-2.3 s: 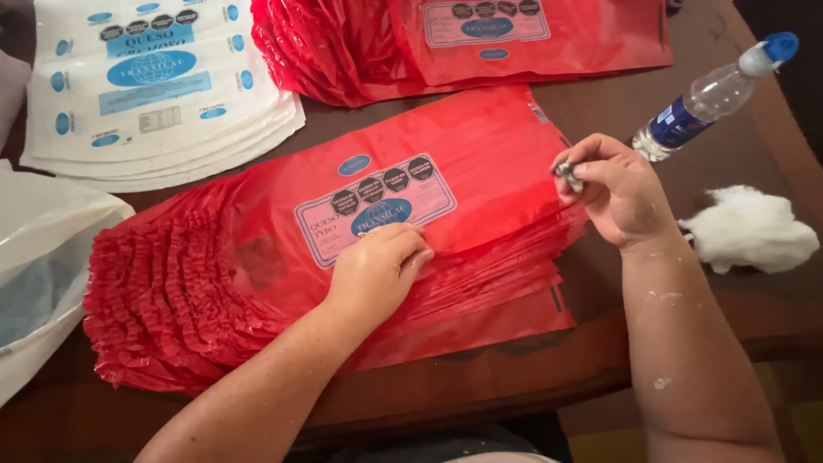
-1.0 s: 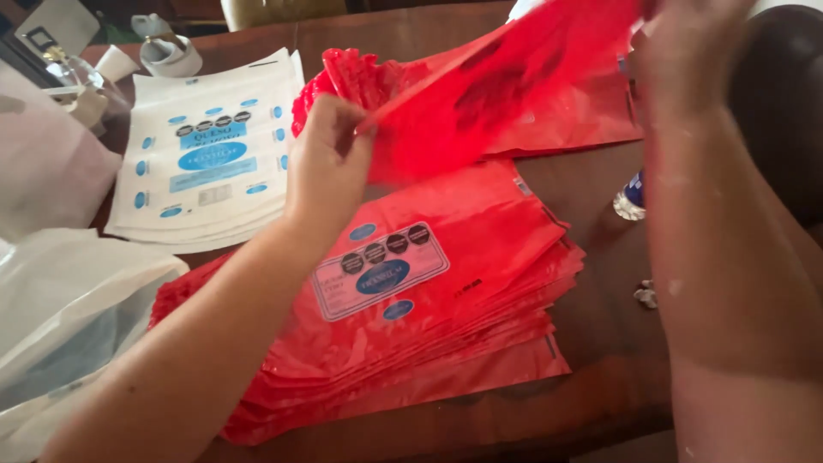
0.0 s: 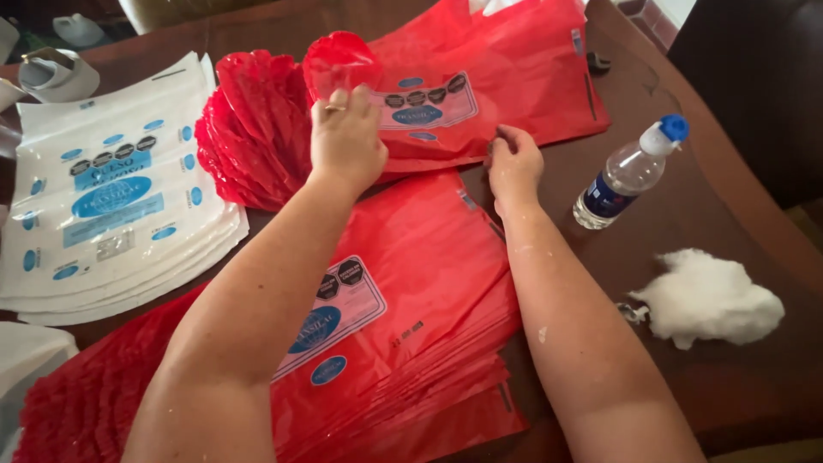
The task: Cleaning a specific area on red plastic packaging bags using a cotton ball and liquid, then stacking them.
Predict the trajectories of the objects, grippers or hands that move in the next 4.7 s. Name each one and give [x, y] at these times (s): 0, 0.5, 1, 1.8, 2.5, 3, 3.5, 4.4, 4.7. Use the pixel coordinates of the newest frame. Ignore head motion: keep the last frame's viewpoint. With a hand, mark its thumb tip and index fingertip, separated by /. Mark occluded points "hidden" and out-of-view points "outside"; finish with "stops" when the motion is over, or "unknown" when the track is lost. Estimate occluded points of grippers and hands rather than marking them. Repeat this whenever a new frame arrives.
red plastic packaging bag: [431, 103] [405, 95] [398, 102] stops
small stained cotton wad: hidden [485, 145] [479, 143] [384, 349] [387, 347] [386, 347] [388, 345] [413, 291] [398, 306]
left hand: [377, 144]/[372, 125] [414, 144]/[402, 121] [383, 311]/[381, 279] [389, 444]/[392, 369] [383, 460]/[391, 375] [382, 458]/[391, 373] [381, 461]/[391, 375] [384, 452]/[388, 374] [377, 416]/[368, 365]
right hand: [496, 143]/[496, 130] [486, 137]/[487, 131] [478, 143]/[481, 130] [388, 350]/[381, 347] [400, 350]/[395, 350] [392, 353]/[393, 349] [392, 346]/[390, 343] [424, 287]/[415, 276] [408, 307]/[401, 292]

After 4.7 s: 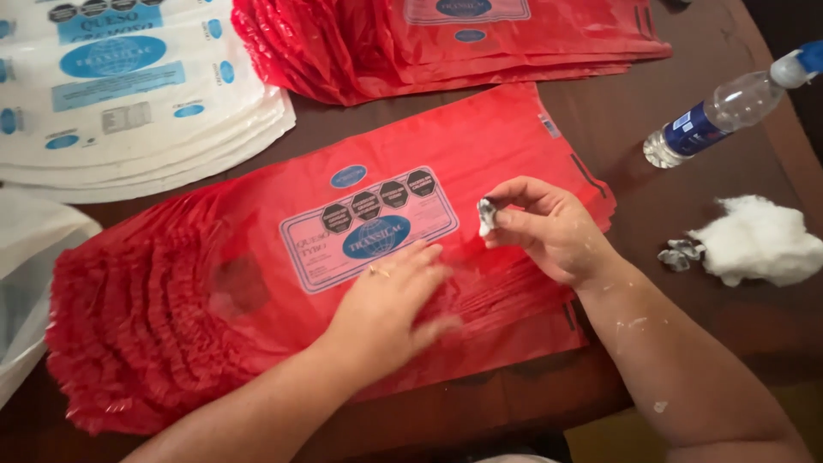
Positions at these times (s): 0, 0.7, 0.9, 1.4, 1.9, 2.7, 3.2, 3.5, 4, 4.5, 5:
red plastic packaging bag: [372, 229] [372, 229] [372, 229] [372, 229] [372, 229] [372, 229] [372, 229] [372, 229] [372, 228] [385, 233] [365, 210]
small stained cotton wad: [486, 216] [441, 260] [441, 267] [452, 270] [443, 260] [441, 264] [445, 272] [455, 266] [523, 206] [538, 186] [539, 174]
left hand: [458, 321]/[446, 273] [434, 274]/[429, 269] [434, 274]/[430, 272] [421, 266]/[417, 266] [425, 268]/[417, 265] [417, 263]/[416, 261] [436, 272]/[431, 249] [435, 266]/[415, 254] [426, 295]/[424, 290] [446, 306]/[437, 303] [424, 279]/[431, 257]
right hand: [498, 218]/[491, 201] [447, 273]/[446, 248] [451, 270]/[449, 260] [470, 265]/[469, 262] [455, 263]/[453, 243] [460, 258]/[457, 252] [454, 265]/[447, 253] [461, 261]/[452, 242] [531, 201]/[527, 186] [551, 185]/[539, 166] [539, 183]/[539, 156]

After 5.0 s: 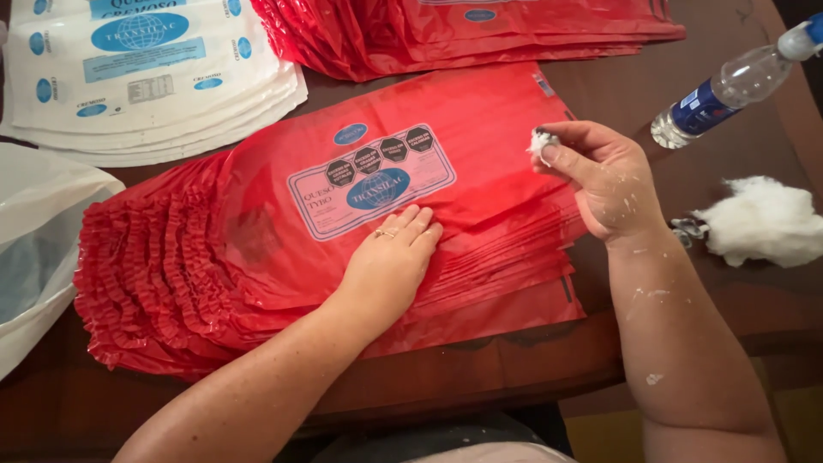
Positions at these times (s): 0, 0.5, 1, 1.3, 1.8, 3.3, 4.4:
red plastic packaging bag: [373, 181] [372, 178] [372, 178] [372, 178] [376, 178] outside outside
small stained cotton wad: [543, 145] [453, 205] [533, 171] [449, 207] [535, 191] [597, 6] [564, 38]
left hand: [428, 250]/[436, 229] [429, 249]/[444, 222] [427, 249]/[443, 221] [427, 249]/[444, 221] [419, 231]/[424, 213] [421, 21]/[425, 14] [495, 19]/outside
right hand: [542, 153]/[543, 127] [458, 208]/[451, 197] [542, 171]/[541, 173] [454, 209]/[452, 207] [544, 192]/[536, 173] [595, 1]/outside [568, 36]/[564, 37]

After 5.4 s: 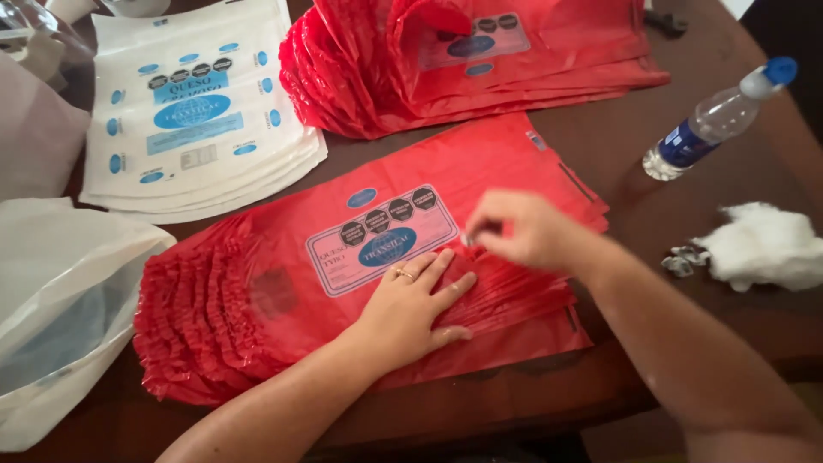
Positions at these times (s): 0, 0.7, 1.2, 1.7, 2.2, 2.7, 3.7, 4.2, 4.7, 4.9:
small stained cotton wad: [468, 239] [489, 247] hidden hidden hidden [469, 249] [543, 170] [471, 233] [504, 240] [515, 200]
right hand: [476, 238]/[468, 233] [506, 240]/[496, 246] [483, 245]/[471, 251] [468, 265]/[461, 267] [473, 253]/[468, 256] [476, 251]/[471, 251] [543, 179]/[547, 162] [470, 239]/[463, 230] [511, 232]/[498, 223] [518, 205]/[516, 199]

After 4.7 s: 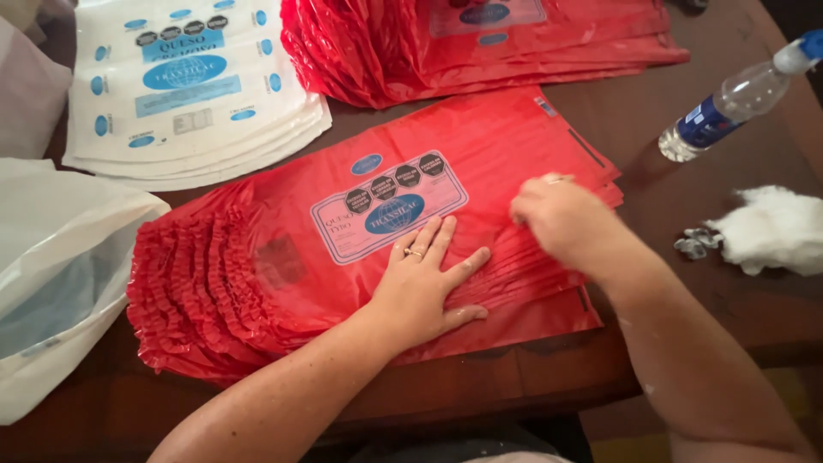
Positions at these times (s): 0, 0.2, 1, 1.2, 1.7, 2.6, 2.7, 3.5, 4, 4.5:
red plastic packaging bag: [391, 206] [391, 206] [399, 207] [411, 218] [434, 221] outside [533, 9] [518, 24] [516, 16] [504, 17]
small stained cotton wad: [518, 219] [536, 175] [522, 232] [522, 201] hidden hidden hidden hidden [565, 65] [579, 27]
left hand: [484, 317]/[486, 251] [484, 317]/[487, 251] [436, 232]/[433, 231] [457, 264]/[451, 258] [378, 308]/[387, 280] [448, 57]/[461, 47] [441, 55]/[445, 52] [480, 47]/[485, 48] [475, 35]/[457, 0] [477, 275]/[476, 246]
right hand: [526, 210]/[513, 201] [539, 181]/[537, 174] [532, 222]/[516, 173] [518, 205]/[521, 154] [555, 186]/[541, 183] [610, 41]/[633, 14] [608, 41]/[646, 15] [550, 78]/[535, 57] [568, 69]/[570, 46] [578, 25]/[583, 22]

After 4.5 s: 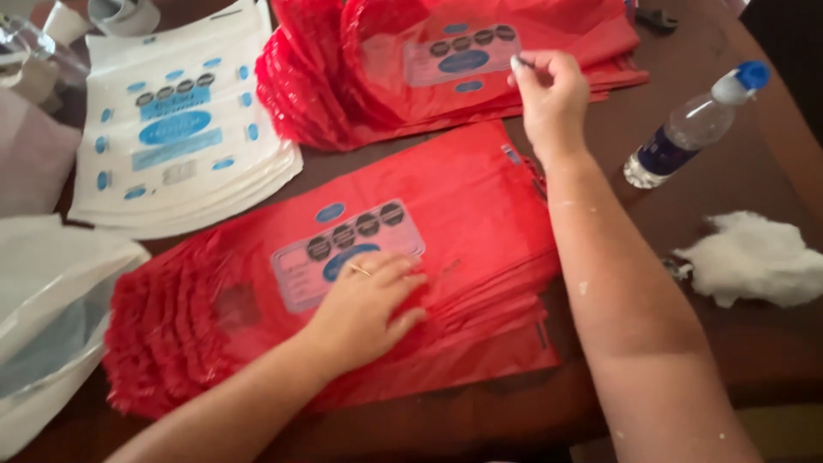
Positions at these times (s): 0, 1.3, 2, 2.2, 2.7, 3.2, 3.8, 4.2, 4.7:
small stained cotton wad: [518, 64] hidden hidden hidden hidden [484, 237] [444, 278] [404, 289] [390, 272]
clear plastic bottle with blue cap and label: [688, 129] [688, 129] [688, 129] [688, 129] [688, 129] [688, 129] [688, 129] [688, 129] [658, 129]
left hand: [424, 311]/[425, 281] [435, 351]/[443, 292] [435, 350]/[443, 292] [436, 352]/[443, 295] [437, 351]/[444, 294] [437, 352]/[444, 292] [426, 306]/[413, 280] [407, 297]/[392, 294] [384, 278]/[392, 270]
right hand: [517, 63]/[521, 59] [443, 269]/[436, 272] [478, 238]/[469, 246] [444, 272]/[435, 276] [443, 267]/[437, 273] [491, 239]/[481, 221] [451, 289]/[450, 265] [587, 168]/[629, 165] [619, 141]/[666, 119]

